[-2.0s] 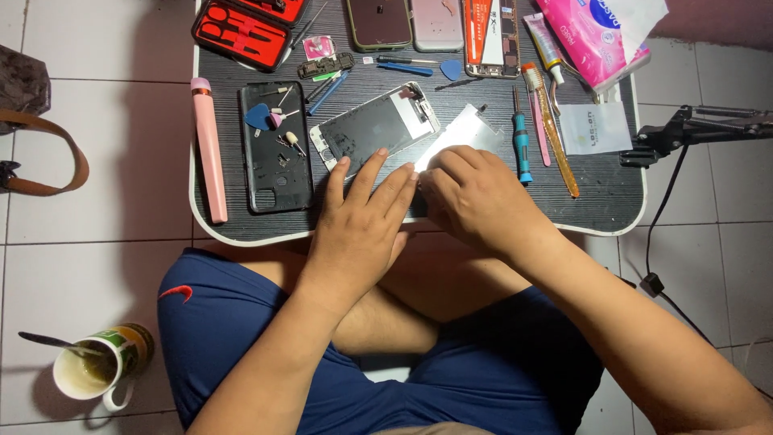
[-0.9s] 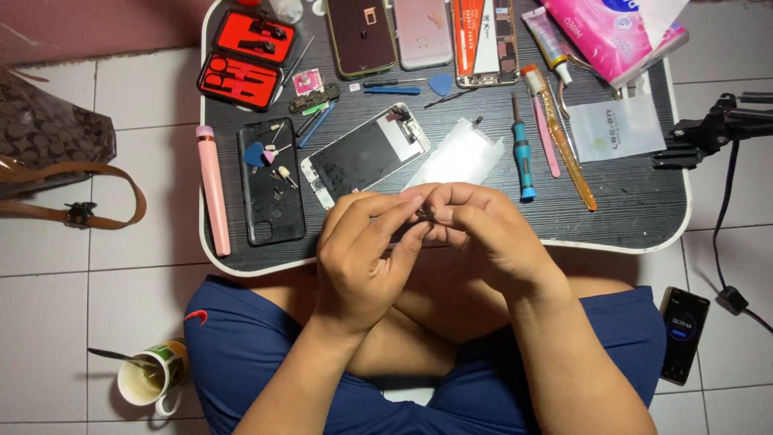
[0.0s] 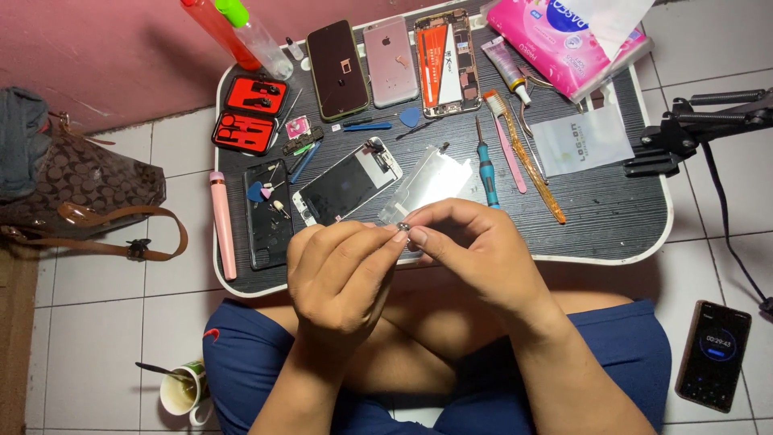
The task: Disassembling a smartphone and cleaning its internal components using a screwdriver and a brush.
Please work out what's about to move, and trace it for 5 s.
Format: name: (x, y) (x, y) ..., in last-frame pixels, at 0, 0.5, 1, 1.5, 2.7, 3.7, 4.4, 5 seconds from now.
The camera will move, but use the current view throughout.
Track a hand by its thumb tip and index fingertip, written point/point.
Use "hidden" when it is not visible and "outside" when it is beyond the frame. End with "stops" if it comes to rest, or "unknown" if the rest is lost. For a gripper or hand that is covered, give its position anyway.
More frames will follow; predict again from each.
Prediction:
thin metal screen backplate: (432, 185) (432, 185) (372, 233) (427, 213) (430, 242) (403, 241) (418, 231) (418, 228)
amber toothbrush: (527, 158) (527, 158) (527, 158) (527, 158) (554, 181) (421, 299) (468, 244) (469, 233)
small dark phone component: (403, 227) (421, 134) (398, 50) (393, 29) stops
left hand: (408, 242)/(410, 241) (373, 255)/(370, 249) (362, 271)/(353, 258) (446, 300)/(432, 247) (428, 283)/(417, 248) (414, 301)/(344, 203) (415, 302)/(398, 223) (419, 301)/(403, 236)
right hand: (418, 236)/(413, 228) (431, 147)/(431, 149) (400, 46)/(414, 53) (519, 231)/(522, 207) (582, 272)/(590, 246) (450, 344)/(431, 315) (488, 280)/(477, 256) (486, 267)/(472, 246)

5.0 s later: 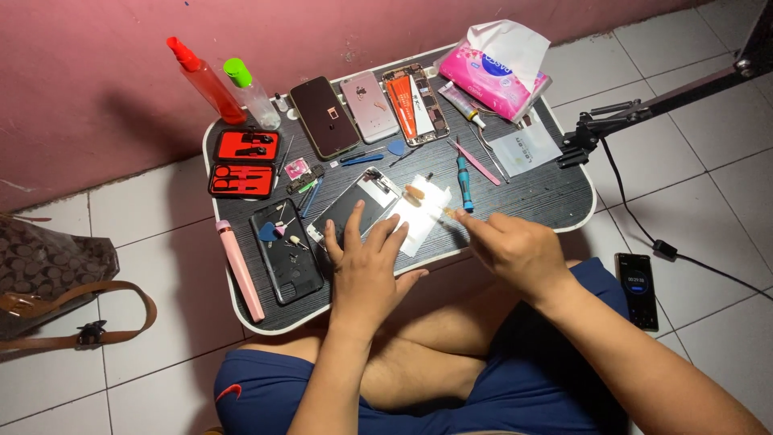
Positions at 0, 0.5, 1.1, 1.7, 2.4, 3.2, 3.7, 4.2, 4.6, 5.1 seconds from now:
white phone screen assembly: (354, 207) (354, 207) (354, 207) (354, 207) (354, 207) (369, 220) (384, 230) stops
thin metal screen backplate: (418, 216) (420, 216) (421, 219) (446, 229) (422, 86) (413, 97) stops
amber toothbrush: (452, 213) (452, 259) (545, 170) (511, 163) (511, 163) (518, 162) (530, 161) (396, 261) (391, 266) (399, 260)
left hand: (426, 275)/(405, 228) (426, 273)/(397, 215) (427, 267)/(411, 238) (443, 254)/(451, 242) (403, 246)/(390, 222) (373, 248)/(336, 198) (381, 277)/(324, 217) (374, 273)/(309, 214) stops
right hand: (471, 229)/(458, 218) (475, 282)/(465, 263) (553, 195)/(550, 176) (484, 228)/(474, 245) (446, 94)/(448, 77) (517, 152)/(521, 140) (533, 168)/(538, 166) (400, 273)/(393, 263) (402, 277)/(401, 274) (410, 276)/(400, 267)

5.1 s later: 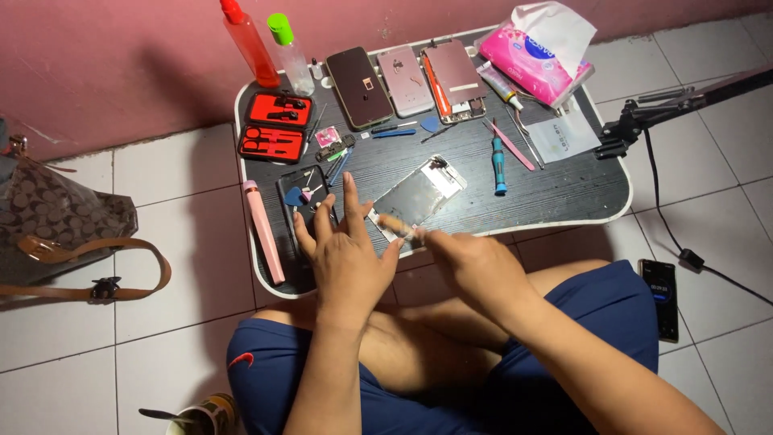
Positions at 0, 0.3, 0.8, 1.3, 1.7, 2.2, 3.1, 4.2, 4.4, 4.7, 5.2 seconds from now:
white phone screen assembly: (414, 198) (415, 199) (421, 202) (428, 192) (427, 192) (427, 190) (427, 190) (417, 188) (404, 184) (401, 183) (397, 180)
amber toothbrush: (425, 238) (437, 242) (479, 205) (496, 194) (492, 186) (505, 180) (459, 188) (517, 157) (516, 168) stops
teal precision screwdriver: (498, 160) (498, 160) (498, 160) (498, 160) (498, 160) (498, 160) (498, 160) (498, 160) (498, 160) (461, 167) (483, 145)
left hand: (399, 247)/(343, 177) (399, 245)/(346, 176) (413, 250)/(385, 183) (438, 217)/(431, 176) (437, 219)/(435, 167) (434, 219)/(442, 164) (433, 218)/(433, 170) (415, 218)/(423, 170) (406, 215)/(418, 179) (413, 212)/(416, 186) (420, 203)/(415, 179)
right hand: (438, 252)/(427, 243) (454, 258)/(435, 238) (492, 217)/(480, 203) (508, 204)/(497, 193) (503, 195)/(494, 182) (510, 186)/(505, 173) (469, 193)/(459, 182) (521, 166)/(527, 147) (484, 156)/(471, 150) (467, 153)/(460, 152) (473, 163)/(513, 113)

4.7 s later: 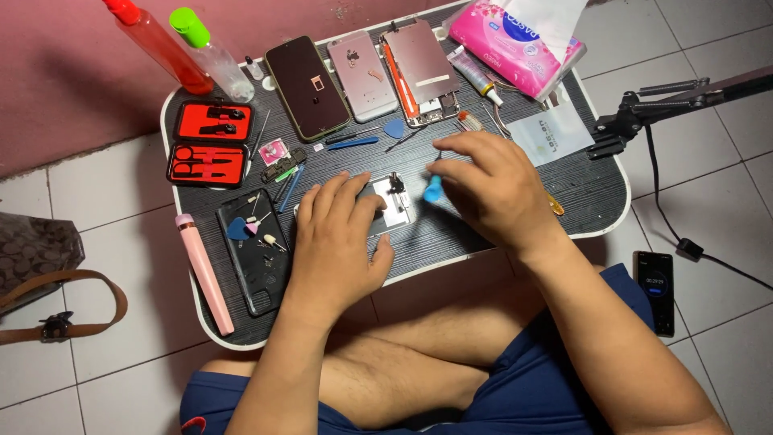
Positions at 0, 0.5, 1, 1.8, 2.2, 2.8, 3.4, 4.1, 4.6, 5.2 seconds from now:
teal precision screwdriver: (435, 184) (454, 138) (424, 134) (413, 136) (406, 140) (387, 142) (368, 137) (381, 141) (384, 138) (403, 139)
left hand: (380, 240)/(381, 207) (388, 229)/(378, 199) (385, 224)/(377, 199) (383, 224)/(376, 208) (385, 226)/(375, 208) (387, 228)/(375, 210) (389, 231)/(377, 211) (387, 229)/(378, 213) (386, 228)/(376, 212) (388, 209)/(376, 194)
right hand: (439, 169)/(431, 167) (450, 175)/(496, 116) (429, 178)/(463, 129) (426, 175)/(468, 139) (418, 181)/(452, 144) (402, 165)/(409, 142) (395, 159)/(393, 144) (408, 164)/(414, 145) (400, 164)/(419, 138) (431, 150)/(455, 119)

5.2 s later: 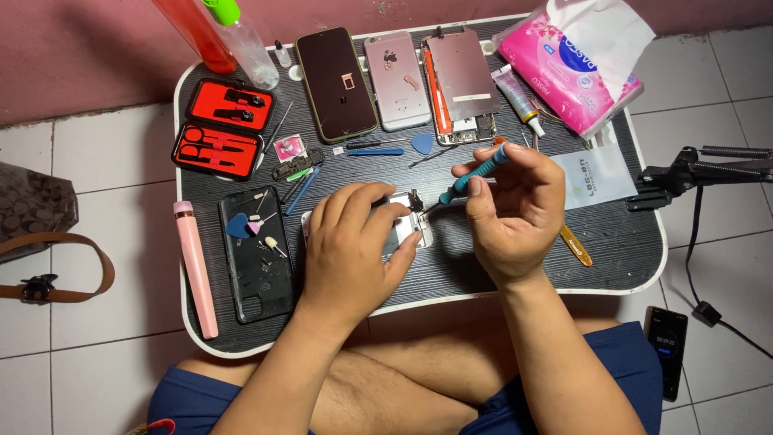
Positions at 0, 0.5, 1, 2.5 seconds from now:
teal precision screwdriver: (467, 181) (472, 182) (471, 188) (442, 206)
left hand: (414, 233)/(404, 214) (416, 225)/(411, 223) (420, 228)/(415, 227) (399, 228)/(397, 230)
right hand: (475, 179)/(510, 151) (478, 178)/(521, 146) (474, 185)/(513, 158) (431, 218)/(448, 198)

